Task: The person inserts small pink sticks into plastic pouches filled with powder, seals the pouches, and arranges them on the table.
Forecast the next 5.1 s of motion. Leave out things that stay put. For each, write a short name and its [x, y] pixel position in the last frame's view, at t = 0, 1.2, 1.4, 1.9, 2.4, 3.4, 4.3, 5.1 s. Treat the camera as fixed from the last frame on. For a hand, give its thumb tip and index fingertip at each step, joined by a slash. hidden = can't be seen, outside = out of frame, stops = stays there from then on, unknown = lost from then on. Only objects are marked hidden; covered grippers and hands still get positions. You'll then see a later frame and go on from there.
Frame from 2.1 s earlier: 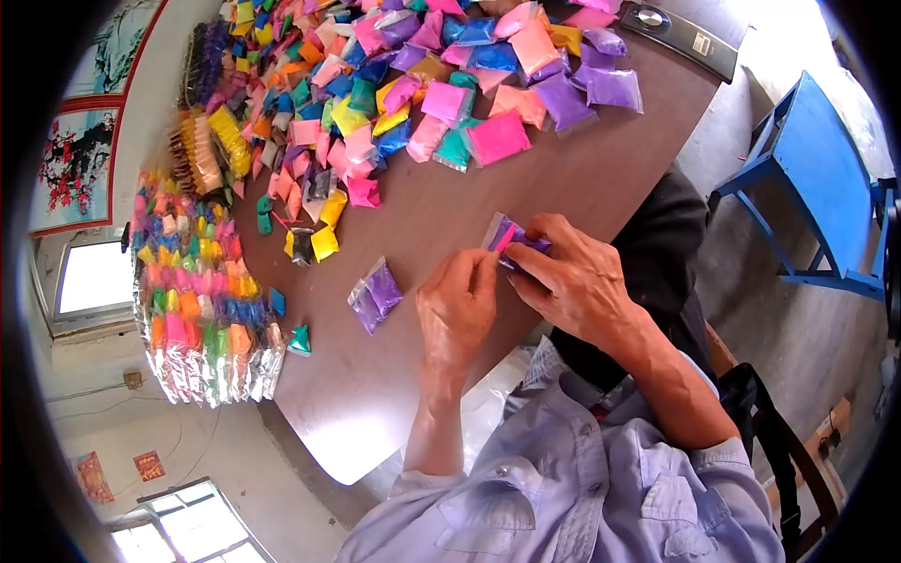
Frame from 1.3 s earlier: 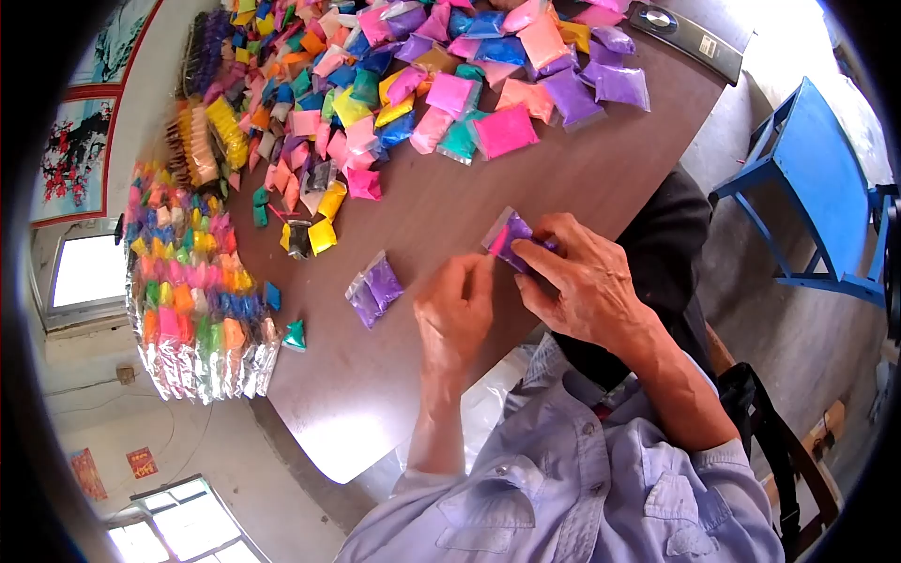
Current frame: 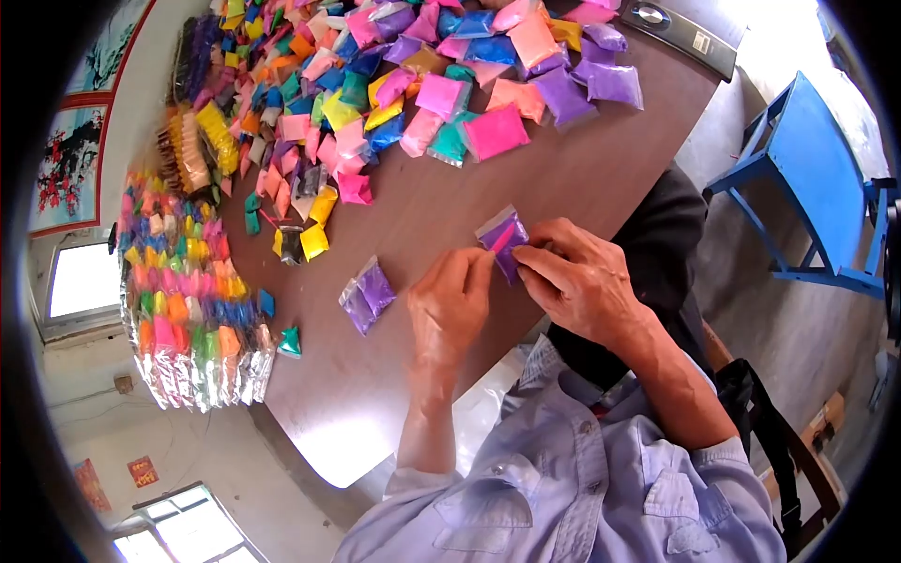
pink plastic stick: [501, 241] [481, 234] [494, 253] [445, 241] [520, 347] [512, 320] [506, 269] [470, 248]
left hand: [482, 251]/[477, 254] [469, 251]/[463, 253] [482, 271]/[476, 273] [434, 254]/[429, 258] [499, 351]/[492, 352] [490, 324]/[485, 325] [491, 289]/[484, 290] [460, 264]/[452, 269]
right hand: [531, 269]/[524, 254] [521, 258]/[518, 246] [518, 259]/[517, 246] [517, 265]/[517, 239] [524, 243]/[523, 227] [524, 242]/[528, 233] [526, 245]/[523, 235] [516, 256]/[514, 238]

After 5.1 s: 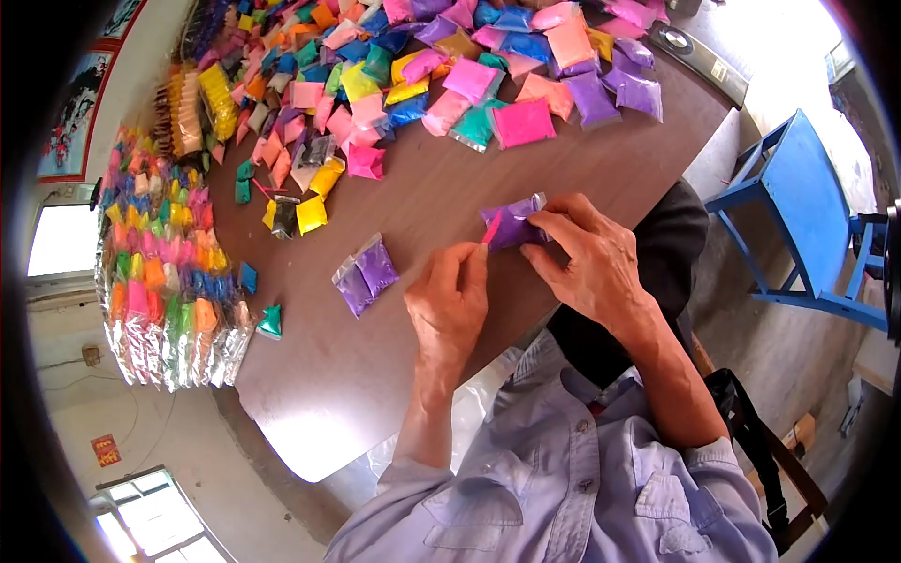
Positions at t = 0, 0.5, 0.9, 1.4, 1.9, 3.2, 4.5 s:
pink plastic stick: [490, 231] [487, 210] [490, 201] [493, 230] [297, 257] [303, 254] [313, 253]
purple pouch: [514, 222] [511, 221] [510, 222] [510, 224] [511, 221] [399, 239] [401, 238]
left hand: [478, 246]/[469, 251] [486, 226]/[480, 233] [479, 217]/[473, 224] [479, 248]/[469, 251] [295, 272]/[299, 280] [295, 270]/[299, 275] [306, 269]/[301, 272]
right hand: [537, 243]/[538, 225] [535, 245]/[536, 233] [536, 243]/[537, 233] [544, 237]/[541, 231] [521, 249]/[518, 214] [410, 255]/[390, 242] [291, 170]/[286, 151]

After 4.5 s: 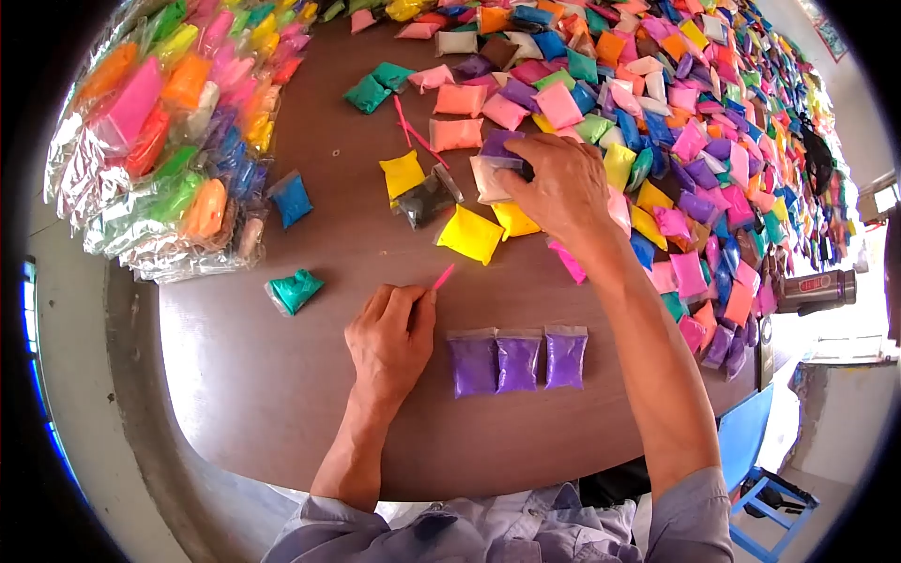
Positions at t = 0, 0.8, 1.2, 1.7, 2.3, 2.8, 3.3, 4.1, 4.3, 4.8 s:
pink plastic stick: [442, 279] [440, 282] [429, 303] stops
purple pouch: [501, 146] [622, 357] [624, 409] [633, 419] [637, 428] [635, 434] [636, 429] [648, 415] [643, 408] [647, 406]
left hand: [428, 296]/[421, 295] [431, 296]/[424, 294] [621, 428]/[626, 405] [630, 423]/[623, 410] [632, 417]/[628, 413] [634, 416]/[626, 412] [633, 423]/[629, 413] [631, 430]/[624, 420] [622, 422]/[616, 409] [630, 423]/[622, 413]
right hand: [505, 172]/[513, 143] [650, 348]/[644, 346] [640, 406]/[636, 404] [646, 410]/[644, 410] [648, 415]/[647, 412] [642, 419]/[643, 416] [643, 424]/[644, 415] [652, 416]/[658, 404] [646, 419]/[651, 406] [642, 419]/[644, 412]

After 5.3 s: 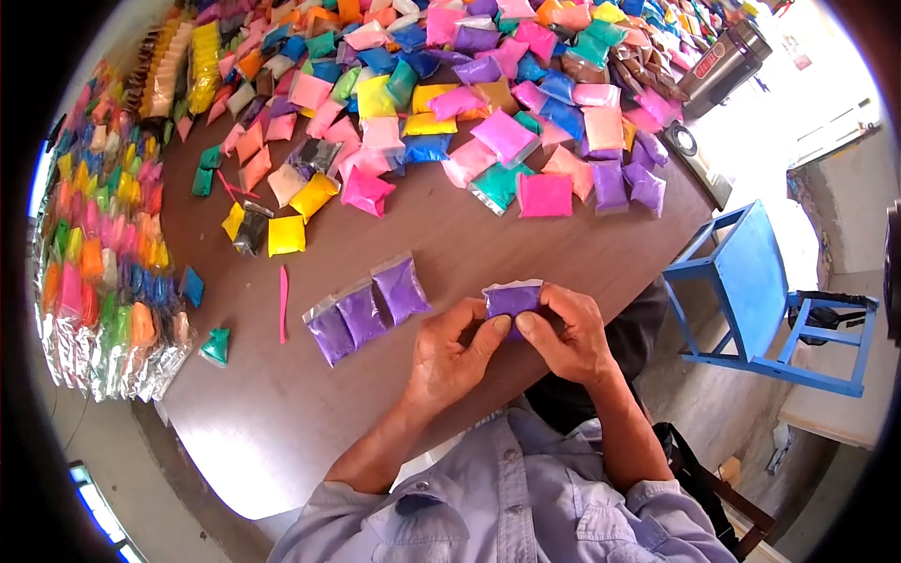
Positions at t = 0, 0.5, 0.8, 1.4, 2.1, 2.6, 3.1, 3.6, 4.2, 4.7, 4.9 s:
purple pouch: [512, 305] [514, 317] [517, 323] [514, 336] [518, 321] [513, 308] [506, 295] [507, 294] [516, 320] [513, 332] [513, 334]

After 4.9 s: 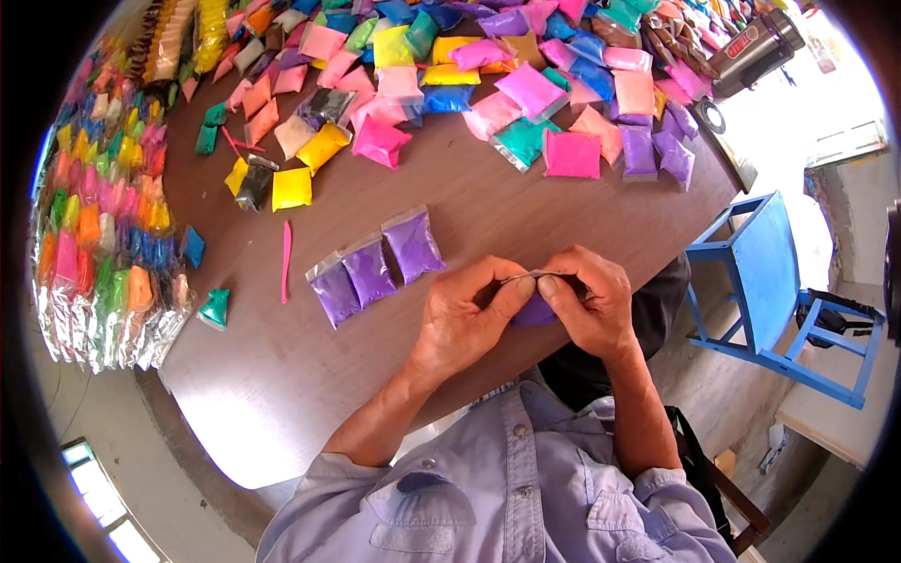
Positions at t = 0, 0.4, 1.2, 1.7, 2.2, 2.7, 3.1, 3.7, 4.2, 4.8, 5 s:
purple pouch: [534, 300] [534, 296] [535, 284] [536, 267] [544, 257] [548, 270] [543, 280] [538, 292] [535, 298] stops
left hand: [527, 284]/[523, 282] [533, 285]/[528, 279] [536, 301]/[521, 289] [531, 291]/[522, 273] stops
right hand: [544, 282]/[545, 276] [548, 278]/[549, 272] [553, 272]/[552, 266] [541, 279]/[550, 276] [547, 274]/[544, 251] [553, 274]/[555, 264] [551, 279]/[552, 269] [549, 283]/[549, 274] stops

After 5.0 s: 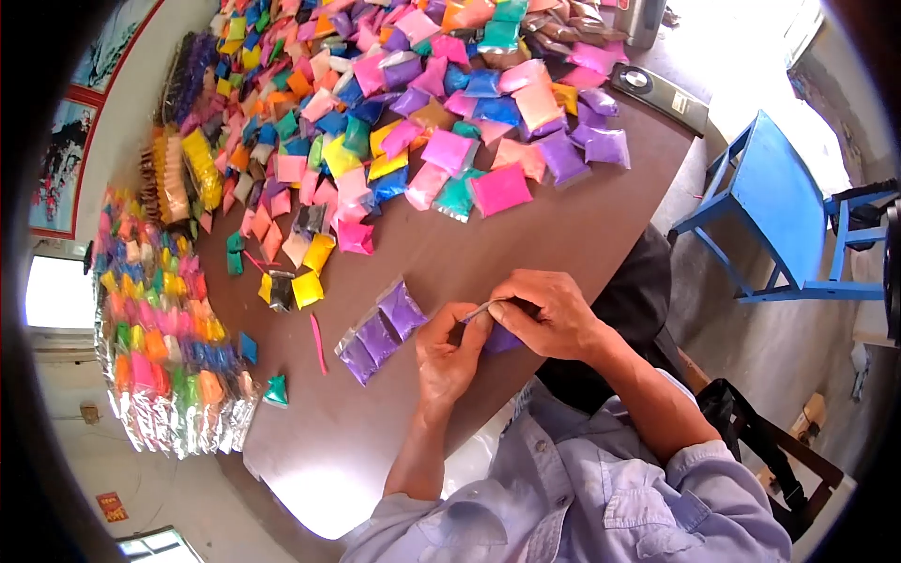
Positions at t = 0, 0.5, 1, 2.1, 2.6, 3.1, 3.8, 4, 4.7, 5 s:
purple pouch: [496, 327] [491, 302] [485, 290] [510, 255] [505, 278] [503, 299] [499, 303] [500, 306] [513, 295] [515, 285]
left hand: [488, 316]/[487, 314] [488, 302]/[490, 294] [488, 301]/[490, 290] [499, 280]/[498, 266] [496, 282]/[498, 268] [492, 282]/[493, 279] [484, 281]/[491, 287] [480, 280]/[490, 293] [495, 286]/[499, 292] [511, 296]/[507, 292]
right hand: [500, 309]/[497, 306] [504, 295]/[504, 287] [506, 291]/[510, 279] [516, 272]/[517, 251] [514, 284]/[510, 273] [510, 283]/[510, 277] [510, 281]/[512, 281] [513, 284]/[516, 285] [526, 267]/[526, 275] [527, 269]/[524, 271]

